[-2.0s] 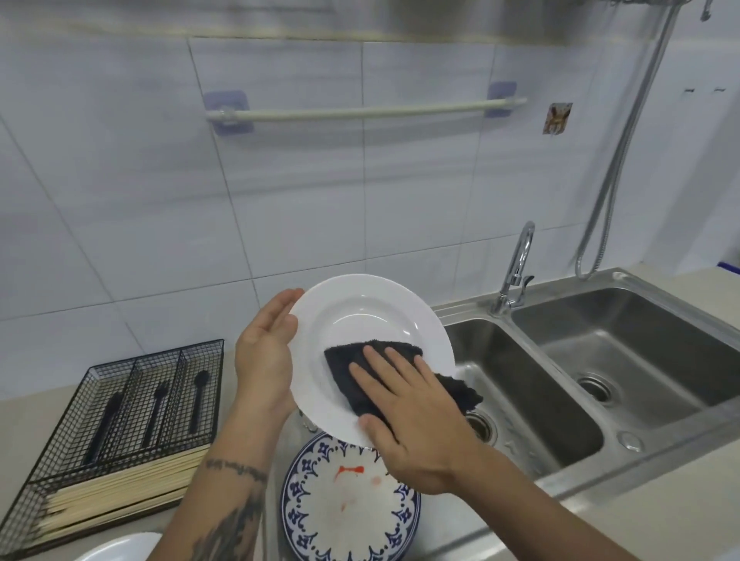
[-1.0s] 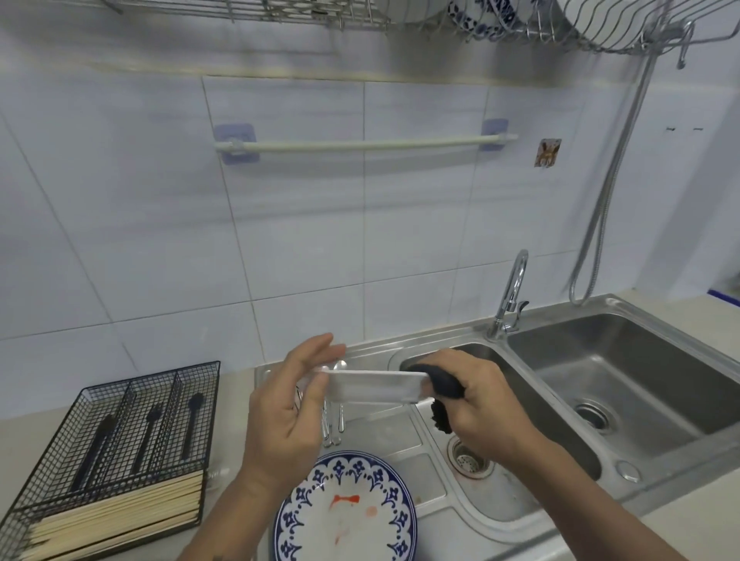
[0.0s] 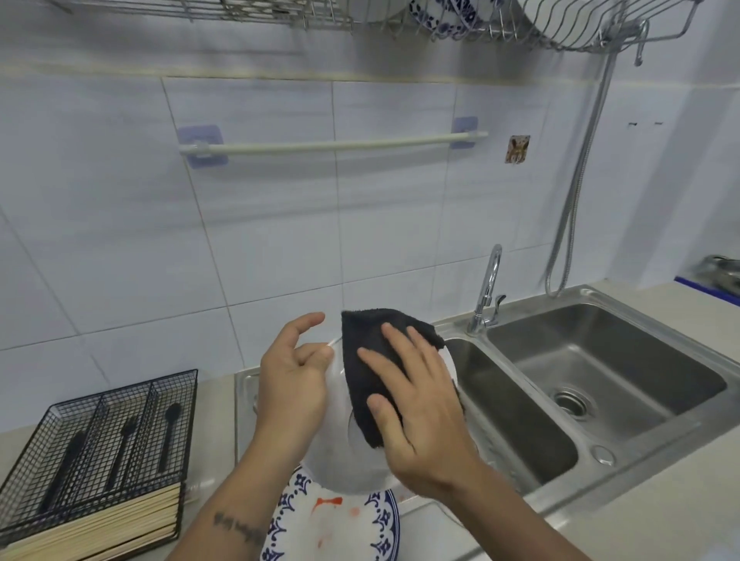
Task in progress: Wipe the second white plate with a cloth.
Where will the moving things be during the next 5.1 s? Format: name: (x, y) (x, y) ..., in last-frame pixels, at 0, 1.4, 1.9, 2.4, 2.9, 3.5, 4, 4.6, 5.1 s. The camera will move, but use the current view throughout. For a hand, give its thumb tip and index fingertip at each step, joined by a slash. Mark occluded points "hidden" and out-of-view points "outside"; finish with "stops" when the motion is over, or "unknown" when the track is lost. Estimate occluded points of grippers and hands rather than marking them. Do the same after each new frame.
white plate: (370, 414) (381, 353) (405, 360) (401, 350) (376, 330) (365, 356) (347, 354) (332, 372) (363, 404)
black cloth: (379, 353) (431, 375) (396, 319) (405, 313) (387, 367) (405, 349) (399, 346) (380, 373) (433, 422)
left hand: (323, 350)/(328, 315) (301, 333)/(299, 296) (348, 326)/(346, 279) (332, 321)/(328, 277) (308, 311)/(300, 271) (296, 323)/(301, 284) (282, 320)/(278, 279) (272, 344)/(254, 315) (291, 419)/(271, 377)
right hand: (373, 397)/(365, 348) (430, 390)/(449, 339) (401, 317)/(400, 279) (370, 320)/(371, 271) (379, 381)/(404, 326) (409, 335)/(423, 289) (403, 302)/(407, 267) (386, 371)/(368, 349) (426, 414)/(397, 397)

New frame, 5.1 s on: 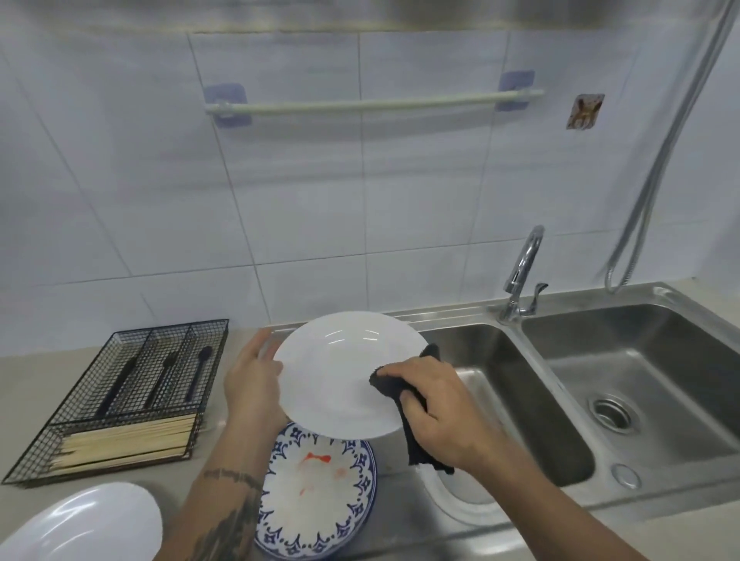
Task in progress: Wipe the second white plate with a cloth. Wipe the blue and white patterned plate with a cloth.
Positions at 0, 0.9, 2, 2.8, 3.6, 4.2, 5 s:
white plate: (353, 375) outside outside outside stops
black cloth: (410, 405) (187, 533) (182, 542) (375, 493) (394, 485) (362, 487) (430, 442)
blue and white patterned plate: (312, 486) (312, 486) (312, 486) (305, 485) (310, 477) (294, 473) (362, 427)
left hand: (280, 377)/(269, 336) outside outside (259, 497)/(246, 459) (248, 478)/(241, 441) (243, 456)/(240, 418) (318, 420)/(311, 371)
right hand: (405, 395)/(378, 374) (172, 495)/(160, 482) (172, 493)/(161, 484) (364, 456)/(357, 442) (377, 453)/(371, 441) (364, 462)/(347, 443) (445, 428)/(437, 393)

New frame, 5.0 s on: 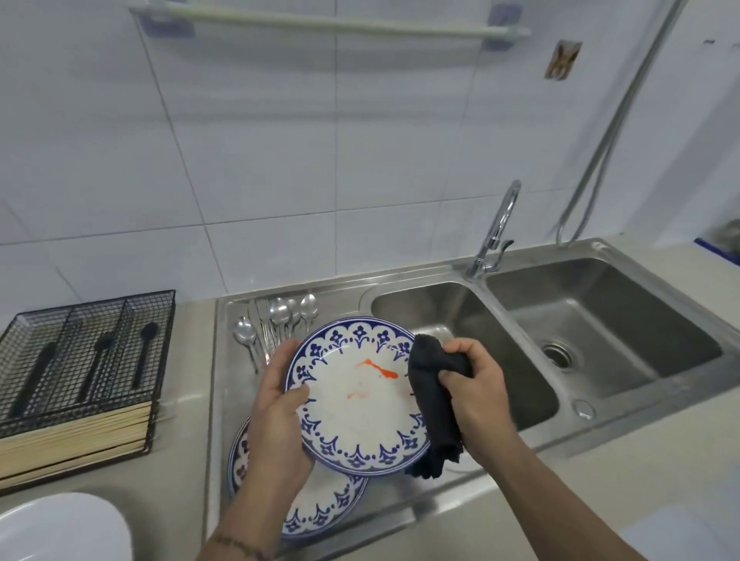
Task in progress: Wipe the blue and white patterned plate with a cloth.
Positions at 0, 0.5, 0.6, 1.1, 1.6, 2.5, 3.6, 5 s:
black cloth: (435, 403) (480, 362) (483, 344) (462, 334) (467, 325) (433, 309) (350, 314) (347, 309)
blue and white patterned plate: (361, 396) (466, 333) (479, 319) (517, 289) (529, 273) (466, 294) (387, 320) (385, 314)
left hand: (312, 393)/(301, 341) (396, 335)/(392, 297) (403, 324)/(401, 287) (422, 282)/(430, 252) (444, 259)/(456, 232) (368, 291)/(368, 259) (321, 279)/(321, 246) (325, 276)/(320, 244)
right hand: (446, 387)/(441, 354) (486, 343)/(481, 329) (496, 340)/(485, 321) (470, 344)/(458, 342) (465, 331)/(471, 331) (444, 312)/(436, 278) (353, 330)/(334, 292) (342, 314)/(334, 270)

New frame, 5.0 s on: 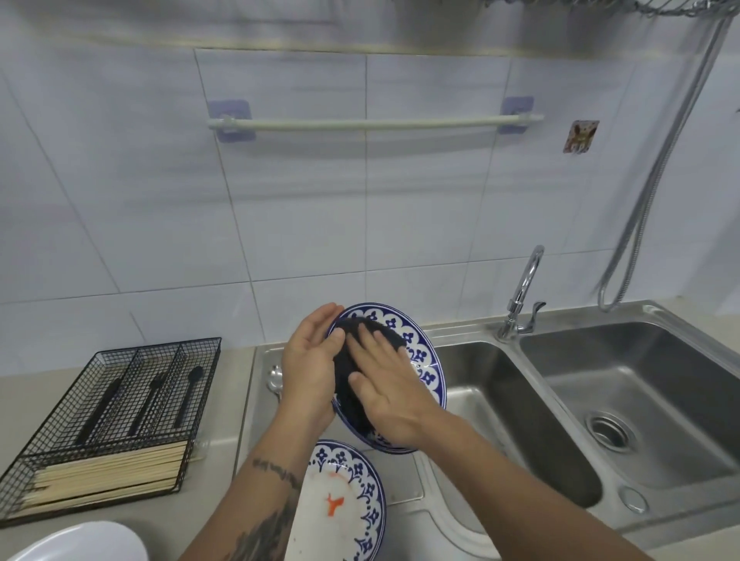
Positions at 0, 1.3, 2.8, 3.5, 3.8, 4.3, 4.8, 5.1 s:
black cloth: (358, 368) (400, 350) (363, 368) (358, 358) (375, 367) (411, 324) (433, 317) (422, 319)
blue and white patterned plate: (385, 377) (388, 381) (366, 351) (359, 344) (362, 350) (366, 348) (391, 378) (395, 378)
left hand: (341, 335)/(338, 307) (340, 335)/(348, 310) (314, 316)/(316, 291) (304, 321)/(297, 294) (309, 342)/(297, 316) (315, 329)/(315, 297) (361, 336)/(369, 305) (360, 318)/(365, 290)
right hand: (353, 372)/(350, 330) (363, 380)/(367, 327) (352, 401)/(349, 346) (358, 392)/(355, 349) (383, 393)/(380, 377) (407, 363)/(402, 338) (434, 357)/(426, 320) (424, 382)/(419, 334)

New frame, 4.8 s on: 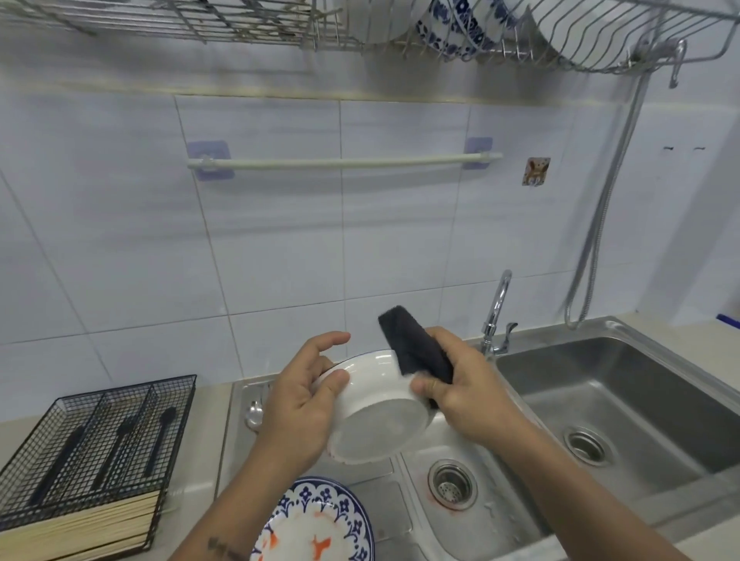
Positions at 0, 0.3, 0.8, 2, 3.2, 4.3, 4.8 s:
black cloth: (413, 345) (403, 347) (414, 327) (416, 287) (419, 333) (382, 298) (403, 358)
blue and white patterned plate: (376, 407) (379, 407) (376, 369) (395, 333) (406, 296) (381, 331) (372, 316)
left hand: (344, 367)/(351, 336) (343, 349)/(347, 321) (321, 321)/(320, 294) (333, 300)/(329, 282) (339, 271)/(338, 253) (330, 284)/(327, 260) (311, 285)/(306, 267)
right hand: (415, 384)/(407, 348) (408, 409)/(400, 362) (409, 335)/(419, 283) (408, 275)/(404, 246) (376, 350)/(376, 296) (366, 291)/(360, 249) (418, 344)/(435, 303)

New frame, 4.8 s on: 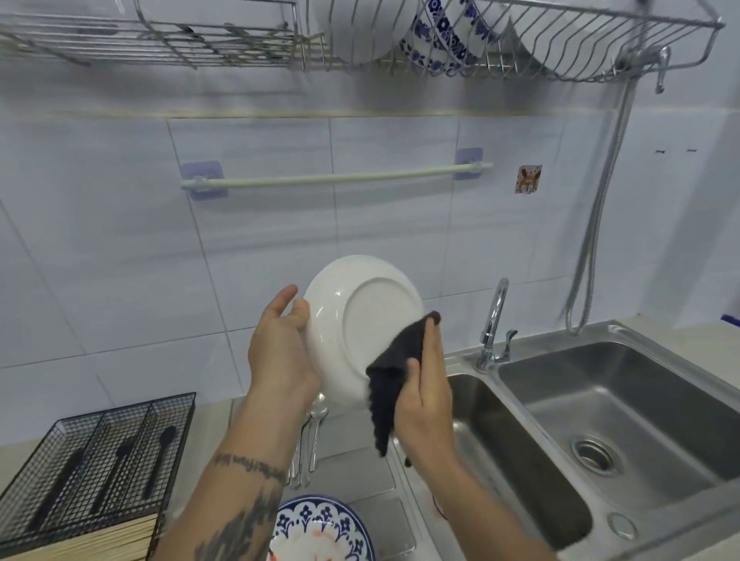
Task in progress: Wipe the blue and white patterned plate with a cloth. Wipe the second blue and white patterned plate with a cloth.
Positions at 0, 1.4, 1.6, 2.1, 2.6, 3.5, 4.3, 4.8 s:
black cloth: (397, 372) (365, 370) (354, 408) (314, 447) (343, 517) outside outside outside
blue and white patterned plate: (364, 331) (326, 374) (304, 389) (305, 394) (265, 492) outside outside outside
left hand: (302, 302)/(297, 284) (302, 331)/(301, 296) (274, 332)/(277, 305) (259, 388)/(239, 346) (201, 495)/(178, 449) outside outside outside
right hand: (411, 359)/(427, 316) (379, 320)/(361, 305) (353, 358)/(354, 376) (324, 431)/(322, 425) (342, 479)/(321, 472) outside outside (197, 522)/(184, 544)

